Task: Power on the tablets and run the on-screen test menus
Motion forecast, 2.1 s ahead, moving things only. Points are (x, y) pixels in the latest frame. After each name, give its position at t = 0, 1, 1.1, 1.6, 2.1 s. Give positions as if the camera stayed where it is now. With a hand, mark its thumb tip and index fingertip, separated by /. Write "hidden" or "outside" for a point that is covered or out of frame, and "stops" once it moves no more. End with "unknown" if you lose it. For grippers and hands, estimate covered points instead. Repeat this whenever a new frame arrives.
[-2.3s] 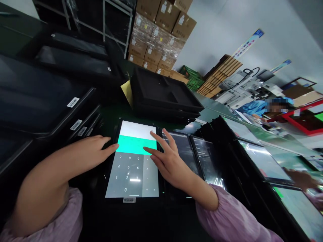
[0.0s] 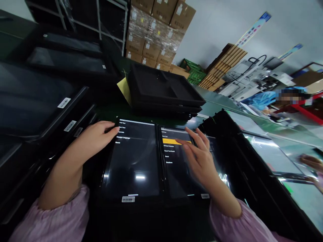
right hand: (183, 145)/(174, 141) (214, 147)/(206, 142) (214, 146)/(205, 141) (211, 159)/(202, 150) (177, 184)/(167, 168)

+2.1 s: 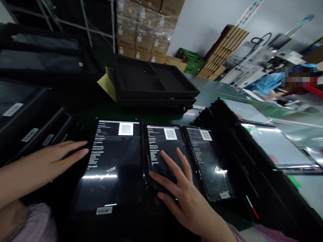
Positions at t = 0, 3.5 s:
left hand: (87, 146)/(87, 141) (96, 119)/(93, 118)
right hand: (162, 191)/(151, 174) (209, 134)/(196, 131)

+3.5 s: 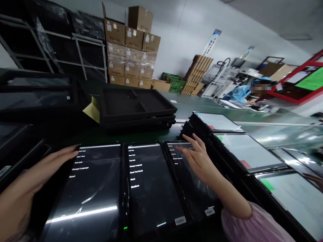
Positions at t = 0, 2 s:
left hand: (79, 148)/(78, 146) (74, 165)/(75, 161)
right hand: (183, 150)/(175, 148) (151, 180)/(140, 176)

